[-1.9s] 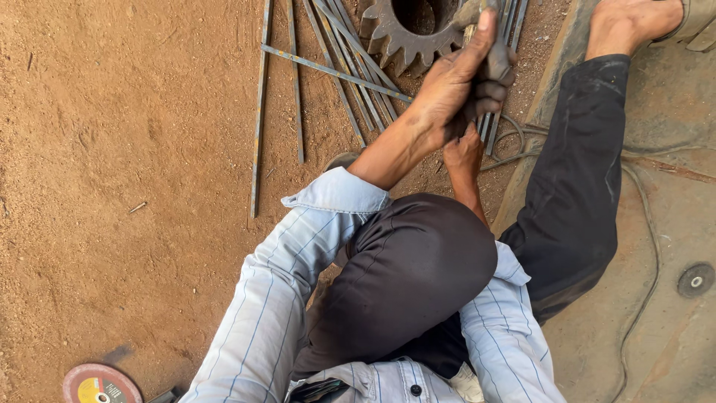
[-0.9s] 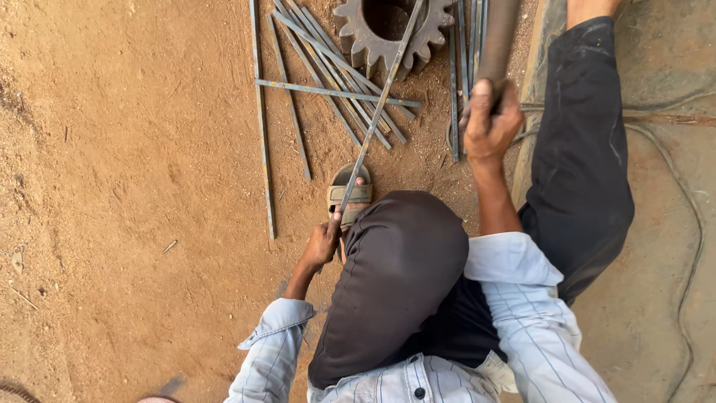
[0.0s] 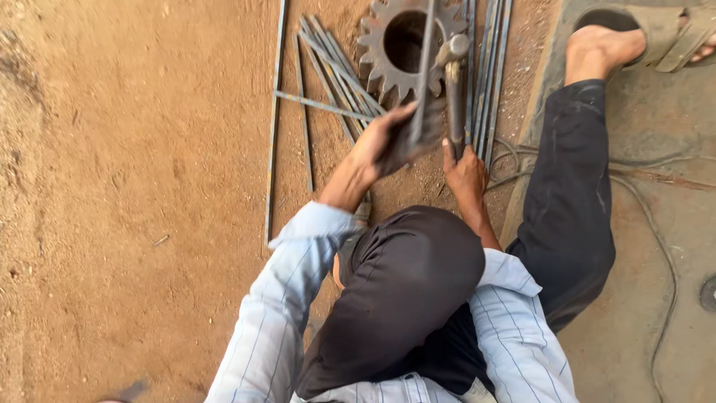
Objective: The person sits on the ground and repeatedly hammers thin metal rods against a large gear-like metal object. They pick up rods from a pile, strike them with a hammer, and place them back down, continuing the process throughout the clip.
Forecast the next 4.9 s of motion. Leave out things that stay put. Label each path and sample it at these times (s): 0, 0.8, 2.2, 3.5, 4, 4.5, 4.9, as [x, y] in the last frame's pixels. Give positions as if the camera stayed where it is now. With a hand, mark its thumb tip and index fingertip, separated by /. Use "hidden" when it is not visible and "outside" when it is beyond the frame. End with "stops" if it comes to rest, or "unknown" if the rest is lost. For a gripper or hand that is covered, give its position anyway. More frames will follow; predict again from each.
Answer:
hammer with wooden handle: [455, 95] [456, 107] [486, 77] [451, 144] [453, 114] [454, 128] [453, 99]
long square metal rod: [426, 56] [496, 48] [402, 100] [488, 56] [489, 58] [471, 69] [392, 99]
left hand: [406, 110]/[429, 110] [475, 46]/[495, 55] [371, 179]/[364, 186] [465, 48]/[500, 52] [467, 48]/[507, 41] [441, 61]/[480, 57] [353, 187]/[354, 204]
right hand: [446, 145]/[456, 156] [442, 154]/[457, 158] [469, 125]/[464, 130] [440, 152]/[446, 157] [438, 151]/[447, 154] [440, 147]/[444, 153] [445, 144]/[438, 161]

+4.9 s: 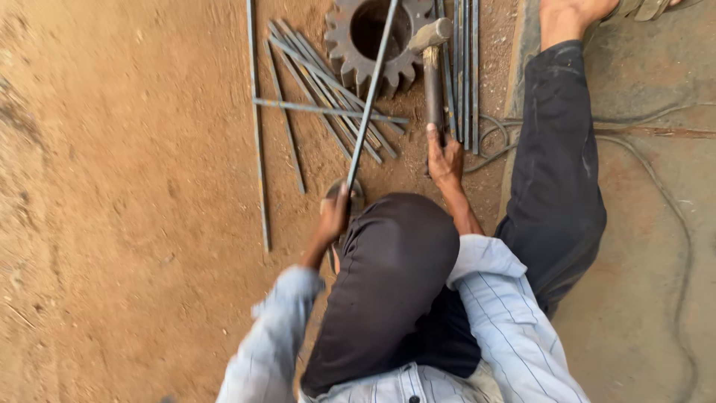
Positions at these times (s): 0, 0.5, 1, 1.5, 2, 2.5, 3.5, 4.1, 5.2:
hammer with wooden handle: [433, 81] [417, 58] [447, 64] [442, 75] [429, 77] [427, 78] [437, 89] [438, 90] [450, 48]
long square metal rod: [373, 90] [361, 126] hidden hidden hidden hidden hidden hidden hidden
long square metal rod with rust spots: [258, 123] [258, 123] [258, 123] [226, 107] [207, 139] [357, 79] [436, 15] [388, 65] [382, 82]
left hand: [346, 183]/[350, 199] [321, 245]/[320, 251] [406, 153]/[399, 138] [264, 181]/[257, 185] [258, 227]/[268, 234] [332, 199]/[335, 199] [430, 20]/[469, 22] [397, 107]/[420, 116] [357, 178]/[355, 209]
right hand: [431, 127]/[427, 145] [420, 110]/[435, 122] [445, 116]/[450, 126] [441, 119]/[456, 127] [429, 124]/[437, 138] [428, 126]/[435, 139] [429, 137]/[440, 143] [440, 127]/[430, 139] [441, 102]/[442, 109]

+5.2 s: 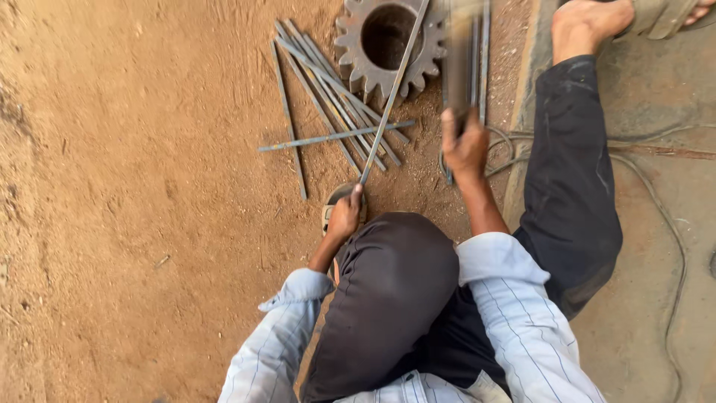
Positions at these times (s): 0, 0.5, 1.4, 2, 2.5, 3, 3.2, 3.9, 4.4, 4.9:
hammer with wooden handle: [460, 58] [471, 48] [447, 77] [443, 101] [451, 91] [474, 66] [481, 53] [521, 48] [509, 56] [453, 76]
long square metal rod with rust spots: [394, 94] [382, 101] [380, 67] [470, 26] [408, 63] [406, 63] [406, 51] [397, 87] [381, 97] [377, 96]
left hand: [358, 183]/[355, 213] [337, 235]/[332, 236] [353, 191]/[359, 201] [449, 13]/[483, 20] [408, 104]/[413, 122] [396, 99]/[394, 120] [392, 99]/[392, 117] [359, 185]/[357, 209] [334, 223]/[338, 232] [330, 223]/[340, 231]
right hand: [448, 112]/[448, 119] [450, 110]/[447, 116] [438, 128]/[447, 144] [435, 143]/[448, 145] [440, 129]/[438, 151] [450, 109]/[449, 120] [467, 111]/[458, 133] [491, 117]/[470, 119] [483, 118]/[472, 127] [436, 132]/[442, 147]

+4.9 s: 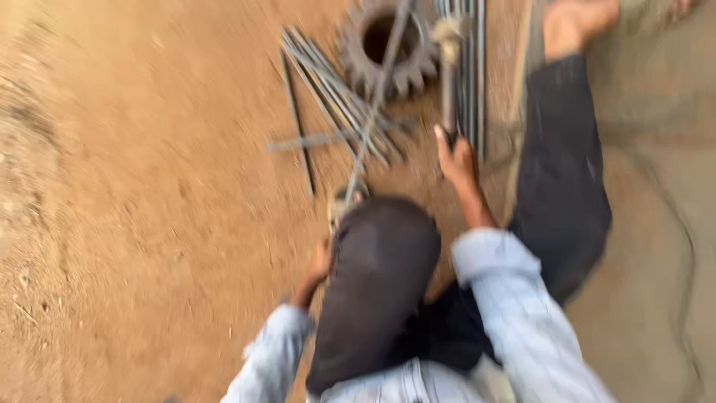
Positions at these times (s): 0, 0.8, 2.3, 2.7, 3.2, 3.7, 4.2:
hammer with wooden handle: [450, 78] [434, 114] [478, 63] [439, 89] [438, 98] stops
long square metal rod with rust spots: [378, 101] [449, 26] [399, 71] [401, 56] [447, 21] [446, 35] [451, 38]
left hand: [336, 224]/[345, 232] [433, 21]/[467, 20] [384, 137]/[387, 167] [385, 126]/[400, 141] [441, 24]/[478, 24] [433, 36]/[470, 39] [439, 28]/[465, 58]
right hand: [436, 132]/[443, 147] [427, 145]/[430, 159] [459, 112]/[447, 125] [439, 133]/[448, 148] [432, 140]/[440, 147] [432, 142]/[434, 151] [431, 141]/[431, 155]

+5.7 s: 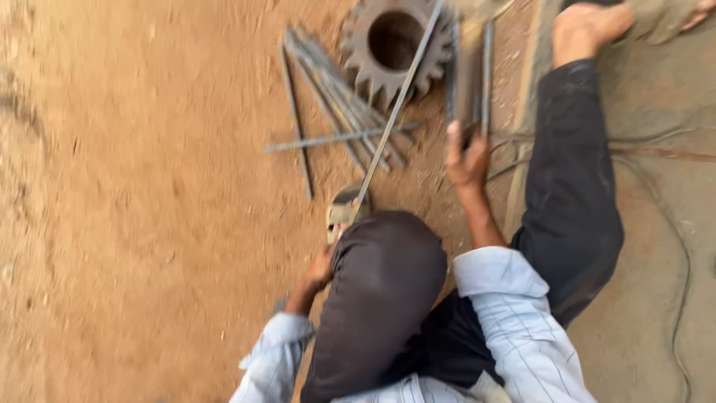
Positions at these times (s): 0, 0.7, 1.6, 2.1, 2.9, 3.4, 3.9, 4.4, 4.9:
hammer with wooden handle: [470, 76] [439, 90] [442, 101] [489, 72] [440, 79] [438, 97] [438, 107] [438, 107] [441, 100]
long square metal rod with rust spots: [397, 110] [405, 45] [403, 70] [394, 105] [387, 112] [404, 77] [470, 59] [463, 59] [382, 100]
left hand: [340, 236]/[343, 247] [399, 110]/[413, 117] [395, 119]/[414, 122] [355, 192]/[356, 205] [346, 210]/[348, 214] [386, 140]/[398, 155] [451, 43]/[484, 55] [444, 37]/[482, 51] [352, 190]/[355, 197]
right hand: [455, 131]/[452, 144] [437, 141]/[441, 154] [438, 142]/[444, 154] [480, 132]/[464, 135] [440, 127]/[442, 133] [436, 141]/[438, 154] [431, 145]/[433, 155] [431, 143]/[432, 157] [438, 142]/[431, 160]

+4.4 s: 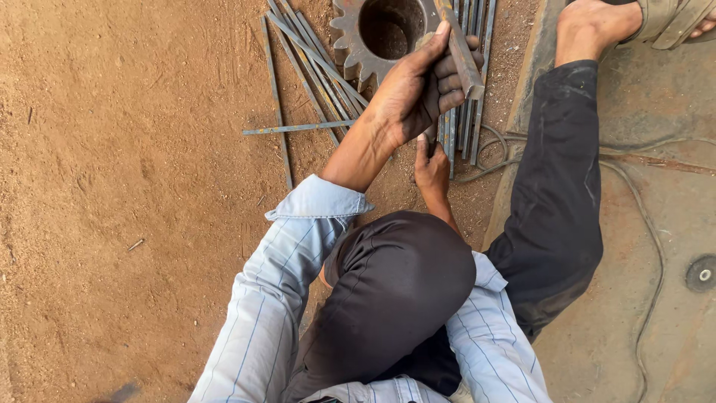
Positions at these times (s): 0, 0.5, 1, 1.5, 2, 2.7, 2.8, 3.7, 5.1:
hammer with wooden handle: [431, 95] [435, 87] [510, 65] [468, 32] [491, 51] [434, 65] [436, 76] [444, 130] [473, 66]
long square metal rod with rust spots: [459, 47] [373, 83] [363, 114] [358, 119] [363, 98] [362, 95] [370, 75] hidden [389, 92]
left hand: [439, 21]/[480, 40] [336, 176]/[340, 183] [301, 234]/[304, 233] [294, 236]/[298, 236] [301, 217]/[297, 208] [304, 224]/[303, 205] [317, 202]/[315, 186] [449, 29]/[468, 41] [345, 179]/[346, 203]
right hand: [420, 133]/[421, 147] [428, 131]/[420, 150] [475, 116]/[464, 110] [450, 103]/[447, 103] [466, 113]/[451, 127] [424, 126]/[436, 137] [427, 129]/[439, 141] [430, 138]/[444, 146] [457, 117]/[449, 121]

